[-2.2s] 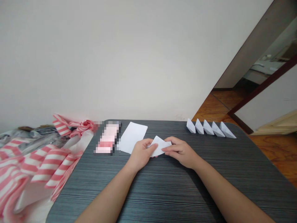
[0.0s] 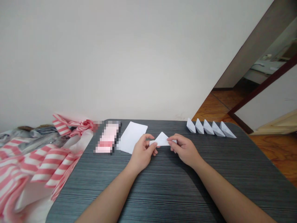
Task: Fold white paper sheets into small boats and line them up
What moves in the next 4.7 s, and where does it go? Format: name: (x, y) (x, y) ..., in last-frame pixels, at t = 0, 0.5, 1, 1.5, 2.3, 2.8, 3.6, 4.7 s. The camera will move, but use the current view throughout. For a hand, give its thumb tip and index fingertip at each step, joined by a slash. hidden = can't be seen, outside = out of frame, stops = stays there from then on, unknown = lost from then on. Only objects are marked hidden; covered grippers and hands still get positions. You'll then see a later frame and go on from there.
left hand: (157, 143)/(155, 139) (162, 149)/(162, 146) (161, 146)/(161, 147) (160, 146)/(161, 146) (162, 148)/(162, 148) (163, 149)/(162, 147) (158, 143)/(157, 143) (161, 148)/(160, 144)
right hand: (170, 142)/(168, 142) (168, 146)/(165, 142) (167, 145)/(168, 151) (168, 143)/(171, 151) (165, 149)/(167, 154) (164, 148)/(167, 154) (168, 142)/(170, 150) (168, 143)/(170, 151)

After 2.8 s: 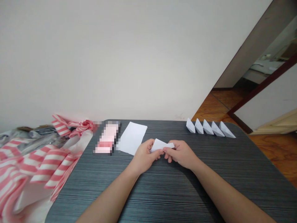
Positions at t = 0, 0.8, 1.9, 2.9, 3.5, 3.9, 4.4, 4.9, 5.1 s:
folded white paper: (160, 145) (164, 140) (160, 144) stops
left hand: (163, 150)/(162, 148) (157, 144)/(157, 143) (161, 149)/(160, 145) (158, 146)/(158, 145) (159, 146)/(159, 145) (161, 149)/(162, 154) (159, 146)/(160, 150) (161, 147)/(161, 154) (161, 148)/(161, 156)
right hand: (164, 148)/(167, 154) (168, 143)/(170, 150) (167, 144)/(169, 151) (169, 145)/(169, 144) (168, 145)/(167, 146) (168, 146)/(167, 148) (169, 146)/(163, 142) (168, 146)/(167, 149) (168, 144)/(169, 150)

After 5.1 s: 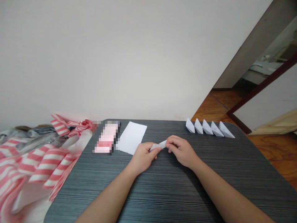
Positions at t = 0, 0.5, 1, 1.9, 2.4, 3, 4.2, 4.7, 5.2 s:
folded white paper: (158, 146) (158, 147) (159, 147) (156, 155) (155, 156) (156, 156) (149, 159) (152, 159) (155, 160)
left hand: (161, 147)/(160, 155) (161, 148)/(161, 142) (161, 147)/(161, 147) (160, 148)/(161, 151) (161, 148)/(162, 151) (162, 149)/(163, 154) (130, 135)/(119, 130) (152, 146)/(154, 143) (159, 149)/(160, 153)
right hand: (168, 144)/(169, 150) (168, 145)/(169, 150) (167, 145)/(167, 149) (167, 149)/(163, 148) (168, 149)/(163, 152) (165, 150)/(165, 156) (159, 152)/(162, 160) (162, 150)/(164, 158) (164, 150)/(166, 155)

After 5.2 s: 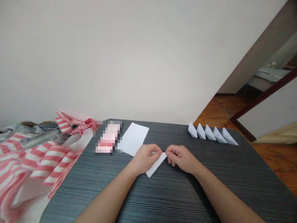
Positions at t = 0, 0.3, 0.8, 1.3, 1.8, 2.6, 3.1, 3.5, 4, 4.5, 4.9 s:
folded white paper: (157, 163) (158, 157) (168, 149) (163, 147) (161, 147) (160, 146) stops
left hand: (161, 152)/(163, 156) (154, 142)/(160, 144) (162, 151)/(162, 156) (159, 149)/(163, 143) (159, 148)/(161, 144) (158, 148)/(160, 146) (160, 150)/(162, 148) (160, 148)/(161, 151) (160, 148)/(161, 151) (161, 149)/(164, 152) (161, 149)/(163, 152)
right hand: (166, 153)/(168, 158) (168, 148)/(170, 156) (166, 154)/(167, 161) (170, 146)/(168, 142) (169, 148)/(168, 143) (169, 148)/(169, 148) (169, 149)/(168, 151) (170, 148)/(168, 144) (169, 150)/(164, 146) (168, 150)/(166, 152) (169, 148)/(168, 152)

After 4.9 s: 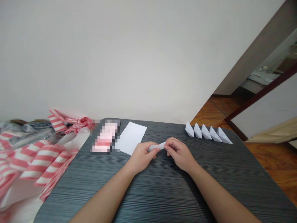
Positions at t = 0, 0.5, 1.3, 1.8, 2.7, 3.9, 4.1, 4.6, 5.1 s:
folded white paper: (157, 147) (157, 148) (156, 149) (156, 153) (154, 156) (156, 154) (155, 153) (157, 149) (159, 154)
left hand: (159, 148)/(161, 150) (160, 150)/(160, 144) (160, 149)/(161, 153) (159, 149)/(160, 153) (159, 148)/(160, 152) (161, 150)/(162, 155) (160, 148)/(161, 152) (158, 145)/(158, 149) (159, 149)/(159, 149)
right hand: (167, 147)/(166, 150) (167, 148)/(165, 142) (164, 149)/(165, 156) (163, 151)/(163, 156) (165, 151)/(162, 153) (164, 151)/(164, 158) (165, 150)/(165, 157) (166, 148)/(167, 155) (167, 145)/(168, 151)

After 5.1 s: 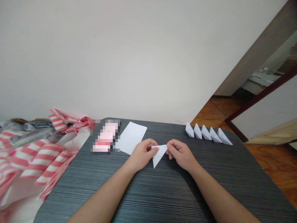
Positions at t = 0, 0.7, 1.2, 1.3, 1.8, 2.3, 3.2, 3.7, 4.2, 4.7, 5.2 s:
folded white paper: (159, 154) (162, 152) (161, 151) (161, 150) (161, 148) (159, 146) (159, 147) (161, 151) (164, 155) (160, 149) (161, 149)
left hand: (159, 149)/(159, 149) (159, 148)/(164, 148) (164, 155)/(164, 145) (163, 154)/(162, 142) (158, 148)/(159, 137) (161, 150)/(161, 145) (161, 150)/(161, 149) (163, 154)/(161, 156) (164, 158)/(162, 160) (162, 151)/(161, 154) (158, 145)/(159, 155)
right hand: (168, 146)/(168, 152) (164, 151)/(163, 149) (163, 152)/(164, 150) (164, 150)/(164, 148) (169, 146)/(163, 144) (168, 150)/(160, 143) (166, 149)/(168, 157) (166, 149)/(166, 155) (166, 148)/(167, 154) (166, 148)/(166, 155) (166, 148)/(169, 158)

